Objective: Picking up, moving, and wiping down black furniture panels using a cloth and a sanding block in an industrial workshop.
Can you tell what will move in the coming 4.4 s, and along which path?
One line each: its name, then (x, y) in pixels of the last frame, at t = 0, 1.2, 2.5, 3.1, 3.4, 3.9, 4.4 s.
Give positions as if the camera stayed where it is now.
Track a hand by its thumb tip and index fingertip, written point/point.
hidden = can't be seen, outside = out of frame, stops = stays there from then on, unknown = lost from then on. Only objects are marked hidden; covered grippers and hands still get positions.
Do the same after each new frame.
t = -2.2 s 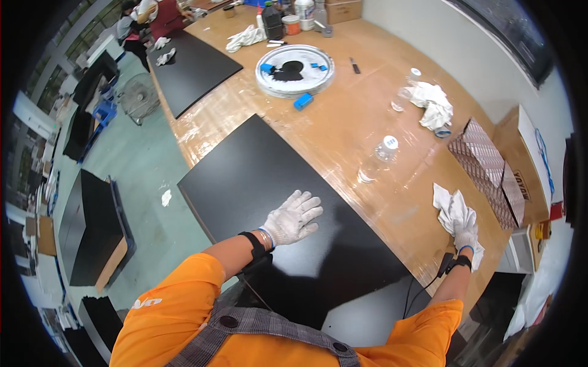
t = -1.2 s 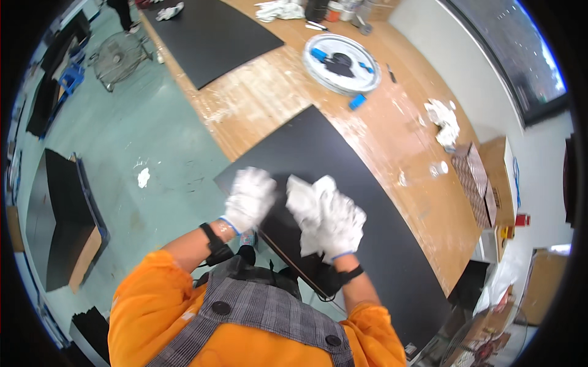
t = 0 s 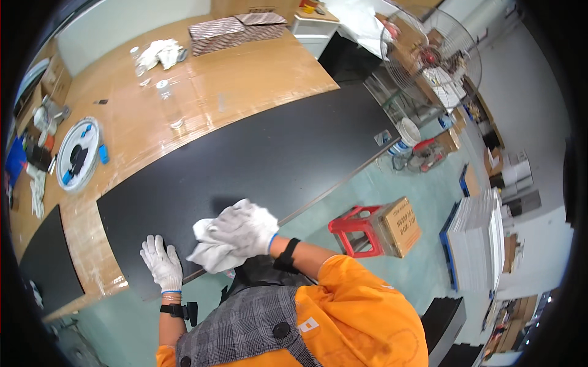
white wiping cloth: (216, 246) (361, 118) (335, 186) (358, 106) (297, 119) (246, 57) (246, 57)
left hand: (168, 249)/(157, 237) (234, 191)/(221, 184) (273, 144)/(271, 131) (278, 141)/(274, 130) (287, 140)/(281, 129) (294, 147)/(292, 144) (275, 152)/(275, 150)
right hand: (228, 227)/(227, 209) (340, 96)/(348, 94) (356, 177)/(354, 167) (365, 107)/(369, 103) (298, 118)/(286, 103) (227, 107)/(222, 103) (222, 109)/(219, 107)

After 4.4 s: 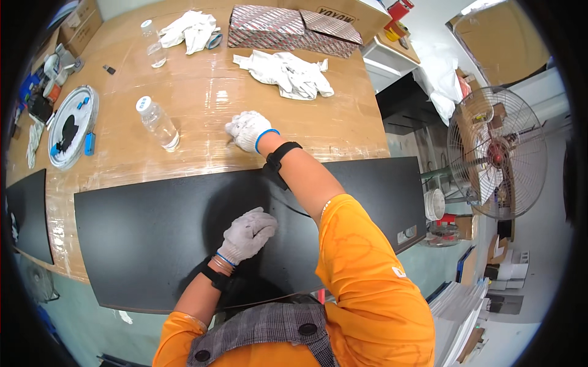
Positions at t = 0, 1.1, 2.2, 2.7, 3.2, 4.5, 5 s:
thin metal scraper blade: (230, 140) (338, 164) (337, 164) (336, 163) (337, 164) (293, 130) (293, 130)
left hand: (271, 231)/(273, 227) (269, 227)/(269, 221) (268, 225)/(269, 220) (268, 225)/(269, 219) (268, 225)/(268, 219) (193, 242)/(186, 228) (123, 262)/(111, 250)
right hand: (232, 137)/(230, 132) (340, 168)/(340, 160) (340, 166)/(340, 161) (339, 166)/(340, 160) (340, 166)/(341, 161) (169, 161)/(175, 159) (92, 150)/(110, 133)

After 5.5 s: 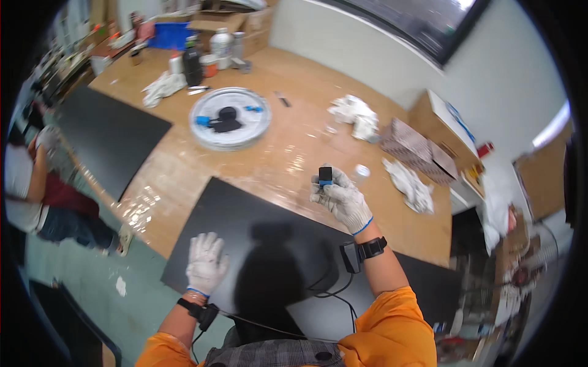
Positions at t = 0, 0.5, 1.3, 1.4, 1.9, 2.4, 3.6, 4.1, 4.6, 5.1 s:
blue sanding block: (325, 177) (444, 273) (464, 267) (460, 265) (453, 262) (442, 258) (461, 264) (464, 274) (452, 330) (451, 340)
left hand: (226, 259)/(220, 242) (331, 269)/(332, 256) (376, 272)/(379, 260) (377, 271)/(380, 260) (377, 271)/(379, 259) (378, 271)/(380, 260) (376, 271)/(379, 260) (370, 269)/(373, 258) (367, 260)/(368, 249) (377, 261)/(378, 250)
right hand: (327, 188)/(323, 167) (440, 275)/(440, 268) (460, 266)/(464, 261) (455, 265)/(459, 259) (447, 265)/(450, 255) (433, 260)/(435, 250) (455, 266)/(459, 258) (459, 273)/(462, 270) (447, 331)/(449, 327) (447, 339)/(450, 339)

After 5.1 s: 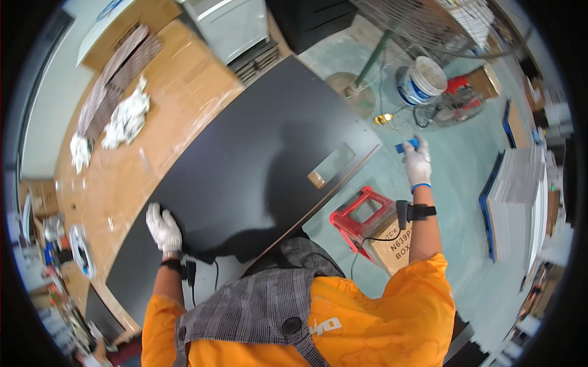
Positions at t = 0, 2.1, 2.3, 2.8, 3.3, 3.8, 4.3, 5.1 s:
black slotted furniture panel: (234, 188) (234, 188) (152, 277) (191, 287) (202, 275) (210, 257) (217, 280) outside
blue sanding block: (407, 146) (93, 271) (93, 271) (93, 271) (93, 271) (93, 271) (93, 271) hidden
left hand: (164, 213)/(156, 206) (168, 339)/(170, 335) (150, 324)/(157, 320) (189, 352)/(197, 350) (184, 341)/(174, 341) (158, 270)/(156, 266) (167, 311)/(167, 304) outside
right hand: (404, 143)/(413, 135) (104, 266)/(101, 249) (151, 269)/(153, 261) (286, 240)/(282, 235) (275, 247)/(278, 244) (275, 247)/(264, 253) (283, 270)/(285, 266) outside

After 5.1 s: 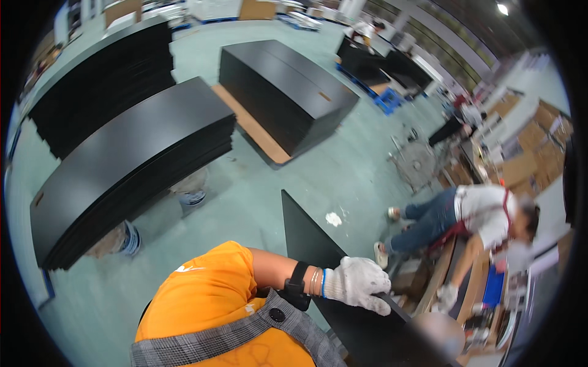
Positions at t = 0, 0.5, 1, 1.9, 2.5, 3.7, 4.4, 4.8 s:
black slotted furniture panel: (358, 317) (410, 157) (143, 93) (70, 202) (77, 195) (115, 152) (122, 154) (141, 130)
left hand: (384, 312)/(376, 292) (349, 171)/(341, 168) (179, 185)/(173, 169) (92, 226)/(99, 223) (90, 224)/(98, 218) (65, 245)/(71, 251) (67, 244)/(75, 258) (105, 240)/(113, 253)
right hand: (403, 341)/(402, 337) (433, 189)/(431, 184) (297, 56)/(293, 56) (85, 141)/(95, 137) (94, 148)/(102, 145) (206, 145)/(206, 148) (202, 154)/(207, 149) (207, 162)/(209, 172)

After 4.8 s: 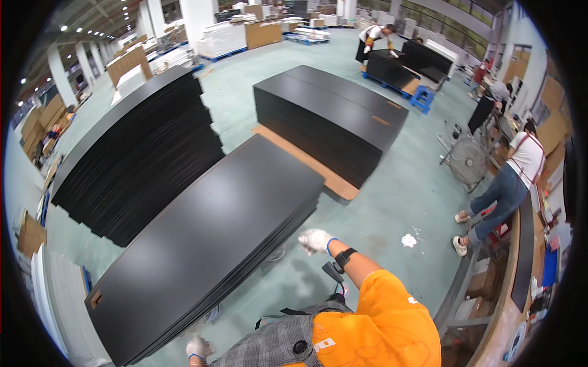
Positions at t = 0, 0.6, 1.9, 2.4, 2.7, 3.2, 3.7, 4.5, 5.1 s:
black slotted furniture panel: (322, 106) (322, 106) (324, 133) (320, 140) (318, 145) (347, 158) (358, 177) (369, 191) (403, 261)
left hand: (193, 330)/(205, 339) (342, 238)/(335, 246) (334, 186)/(333, 195) (348, 181)/(344, 190) (350, 170)/(344, 179) (381, 183)/(381, 186) (349, 159)/(343, 167) (333, 151)/(337, 165) (392, 159)/(394, 171)
right hand: (299, 239)/(305, 248) (429, 260)/(425, 263) (376, 141)/(378, 138) (372, 139)/(375, 137) (375, 147)/(377, 147) (414, 160)/(415, 161) (408, 149)/(412, 154) (428, 151)/(432, 158) (455, 176)/(462, 186)

